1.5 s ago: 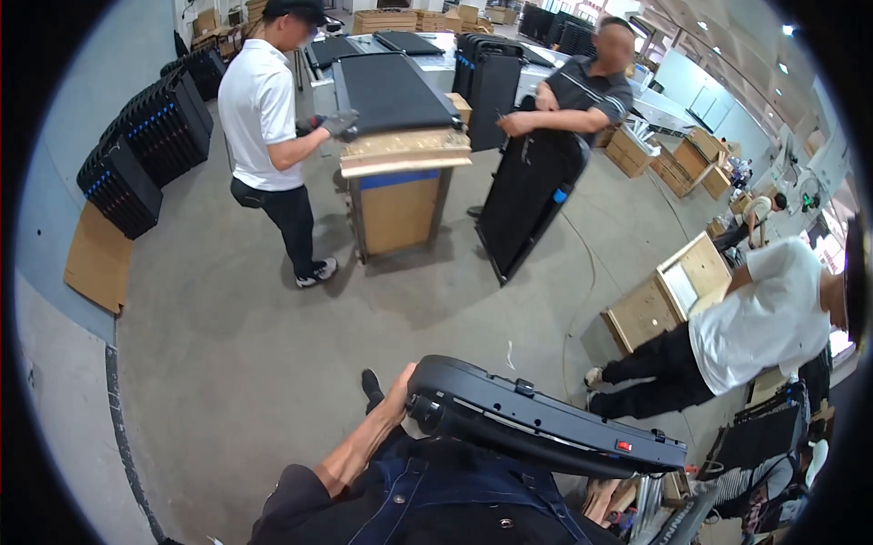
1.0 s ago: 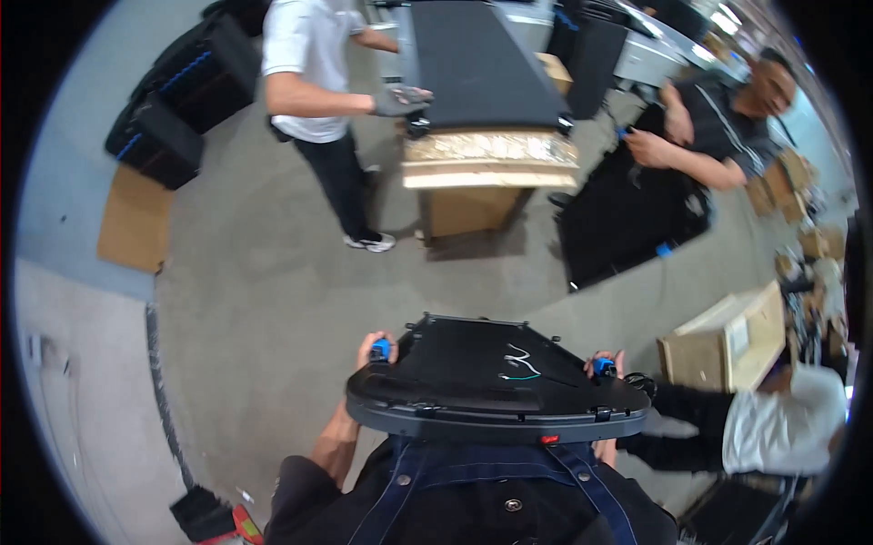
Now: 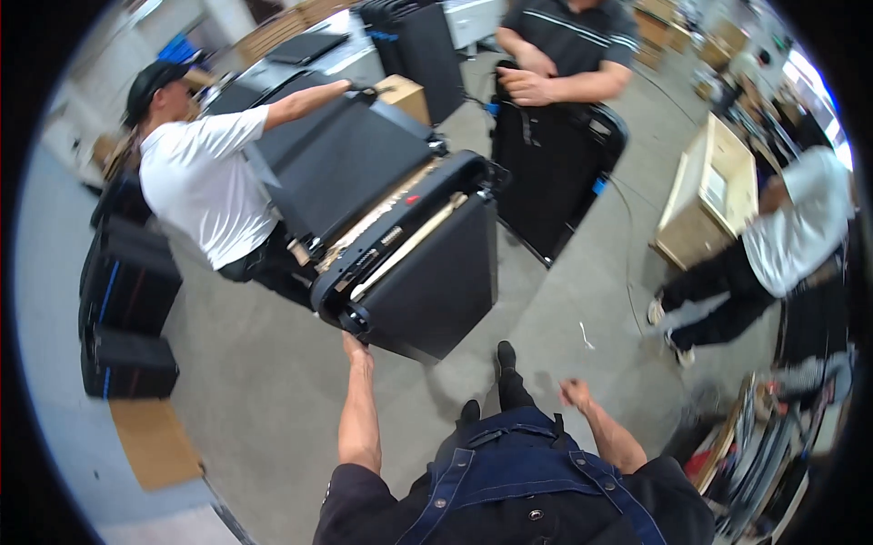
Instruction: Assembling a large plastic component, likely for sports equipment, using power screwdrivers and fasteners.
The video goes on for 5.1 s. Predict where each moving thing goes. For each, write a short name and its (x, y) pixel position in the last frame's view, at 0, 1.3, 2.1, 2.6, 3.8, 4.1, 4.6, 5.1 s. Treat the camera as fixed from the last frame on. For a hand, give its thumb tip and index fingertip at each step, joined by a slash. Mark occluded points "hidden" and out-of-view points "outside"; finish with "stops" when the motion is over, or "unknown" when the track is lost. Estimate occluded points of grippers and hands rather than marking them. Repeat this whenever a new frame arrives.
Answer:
assembled black treadmill base: (416, 259) (526, 352) stops
flat black support bar: hidden hidden hidden (738, 486) (739, 530) outside (786, 490) (789, 476)
left hand: (343, 324)/(354, 320) (668, 491)/(655, 500) (760, 469)/(753, 461) outside outside (714, 535)/(709, 533) unknown
right hand: (560, 383)/(561, 390) outside outside (726, 504)/(725, 501) (732, 544)/(730, 541) unknown

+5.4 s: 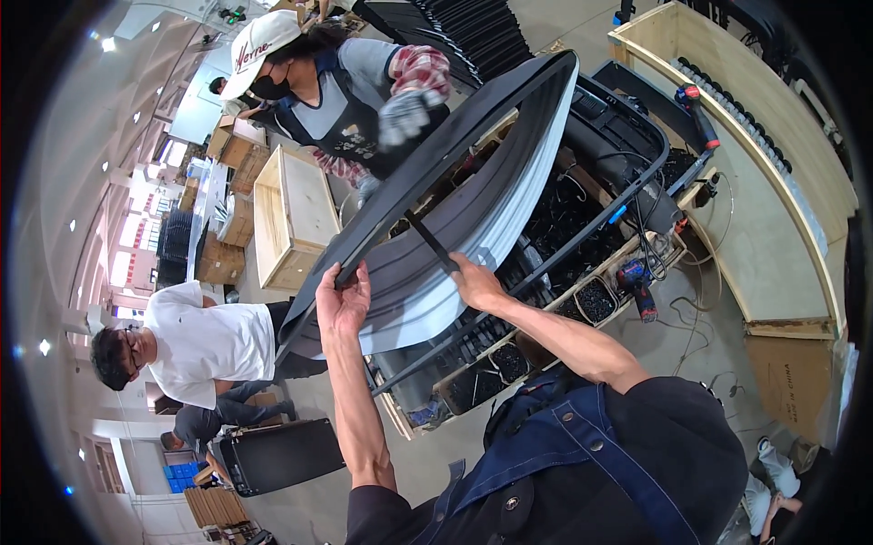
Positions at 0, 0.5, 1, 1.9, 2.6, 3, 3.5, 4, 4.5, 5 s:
flat black support bar: (435, 245) (456, 272) (473, 294) hidden hidden hidden hidden hidden hidden hidden
treadmill deck board with belt: (434, 215) (450, 208) (461, 220) (468, 240) (463, 240) (475, 232) (470, 239) (481, 238) (455, 249) (465, 242)
black pneumatic screwdriver: (707, 191) (707, 191) (707, 191) (707, 191) (707, 191) (707, 191) (707, 191) (707, 191) (707, 191) (722, 202)
left hand: (335, 262)/(348, 254) (369, 284)/(377, 282) (399, 300)/(408, 296) (406, 353)/(417, 353) (415, 355)/(426, 356) (430, 358)/(446, 363) (409, 358)/(418, 346) (399, 361)/(408, 352) (410, 348)/(424, 346) (519, 364)/(527, 376)
right hand: (455, 273)/(454, 254) (455, 276)/(452, 256) (458, 280)/(457, 274) (613, 153)/(625, 161) (620, 168)/(635, 179) (625, 176)/(636, 187) (641, 191)/(654, 184) (627, 200)/(639, 190) (688, 200)/(693, 190) (714, 204)/(715, 200)

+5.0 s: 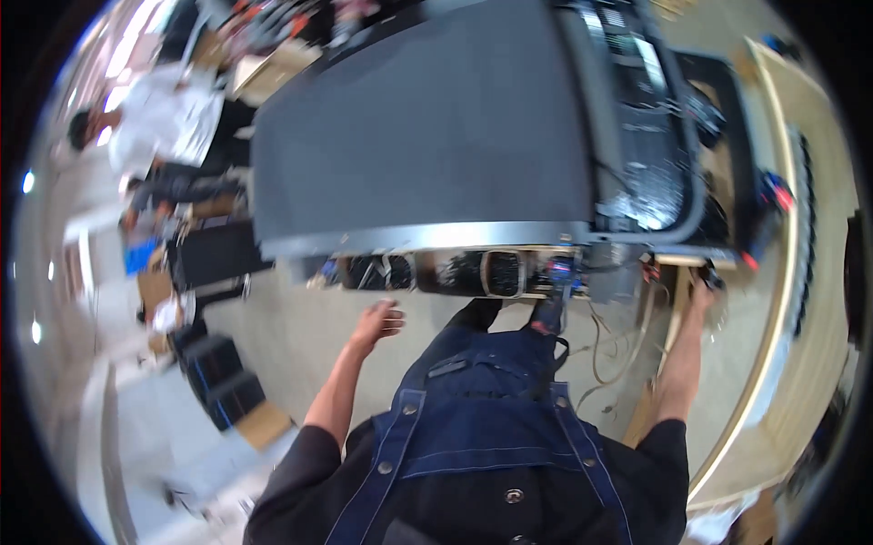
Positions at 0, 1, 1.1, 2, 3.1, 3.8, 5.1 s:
treadmill deck board with belt: (423, 136) (423, 136) (423, 136) (423, 136) (423, 136) (398, 124) (391, 135)
black pneumatic screwdriver: (709, 277) (617, 434) (604, 431) (354, 297) (254, 265) (270, 256) (264, 259)
left hand: (388, 297)/(398, 305) (368, 266)/(364, 260) (368, 266)/(364, 260) (352, 314)/(362, 302) (342, 248)/(368, 251) (319, 245)/(342, 239) (360, 314)/(373, 315)
right hand: (701, 268)/(706, 265) (631, 471)/(639, 422) (613, 459)/(624, 411) (347, 277)/(362, 238) (287, 270)/(270, 251) (304, 256)/(286, 232) (411, 279)/(415, 275)

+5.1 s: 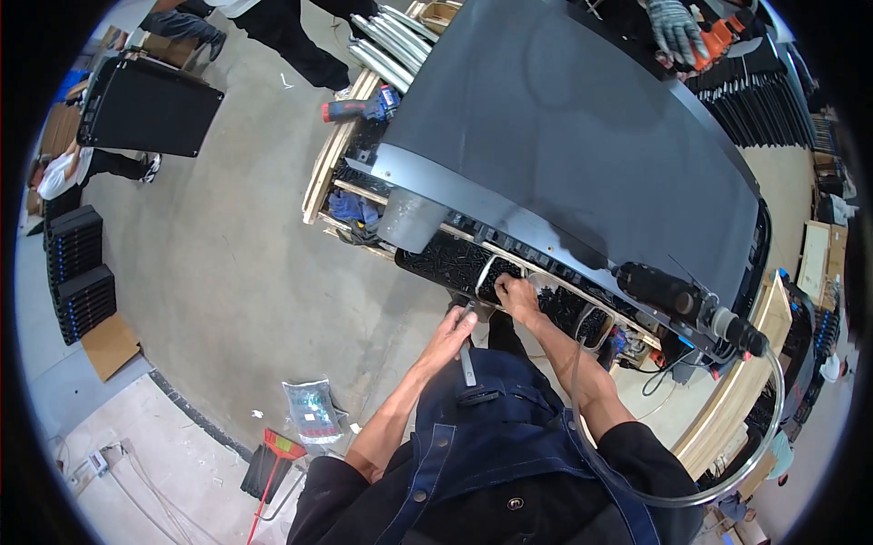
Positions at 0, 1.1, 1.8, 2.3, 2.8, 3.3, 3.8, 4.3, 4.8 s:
treadmill deck board with belt: (573, 143) (573, 143) (573, 143) (573, 143) (573, 143) (573, 143) (573, 143) (573, 143) (588, 158)
black pneumatic screwdriver: (675, 300) (675, 300) (682, 262) (690, 276) (688, 292) (684, 287) (662, 280) (680, 330) (710, 431)
flat silver wrench: (467, 361) hidden (551, 312) (557, 297) (553, 304) (557, 299) (464, 255) hidden hidden
left hand: (470, 318)/(473, 320) (582, 345)/(580, 328) (570, 250)/(569, 255) (583, 245)/(584, 247) (584, 265)/(585, 263) (578, 268)/(579, 268) (453, 252)/(453, 237) (567, 288)/(562, 274) (555, 229)/(552, 229)
right hand: (498, 287)/(501, 284) (588, 348)/(594, 341) (621, 274)/(634, 214) (636, 269)/(666, 239) (634, 281)/(664, 269) (643, 281)/(676, 236) (631, 254)/(660, 237) (652, 330)/(668, 305) (707, 418)/(708, 423)

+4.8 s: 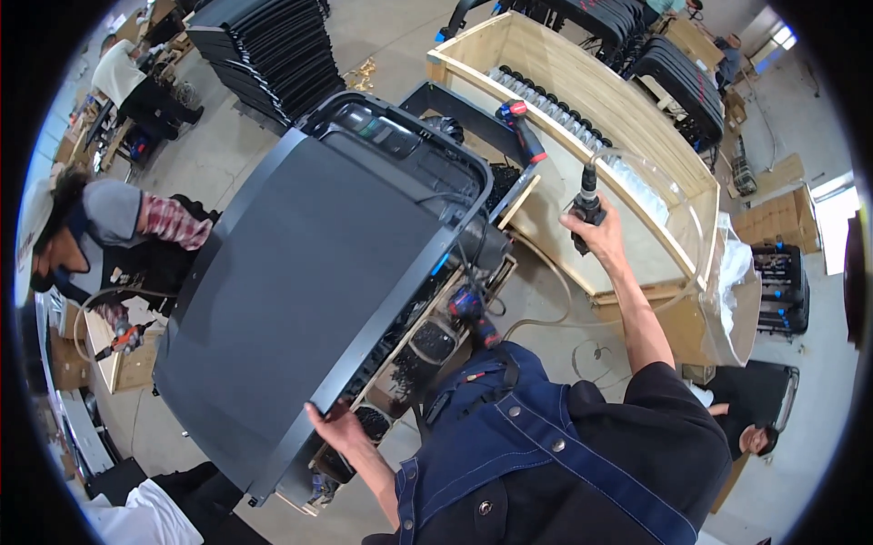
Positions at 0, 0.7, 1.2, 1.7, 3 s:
black pneumatic screwdriver: (587, 211) (535, 199) stops
orange pneumatic screwdriver: hidden (504, 238) (518, 239) (536, 229) (595, 293)
left hand: (304, 407)/(311, 399) (296, 424)/(301, 417) (355, 410)/(368, 404) (398, 388)/(383, 389) (392, 372)/(397, 365)
right hand: (562, 222)/(575, 213) (536, 216)/(540, 210) (508, 252)/(512, 235) (521, 245)/(522, 234) (619, 256)/(594, 252)

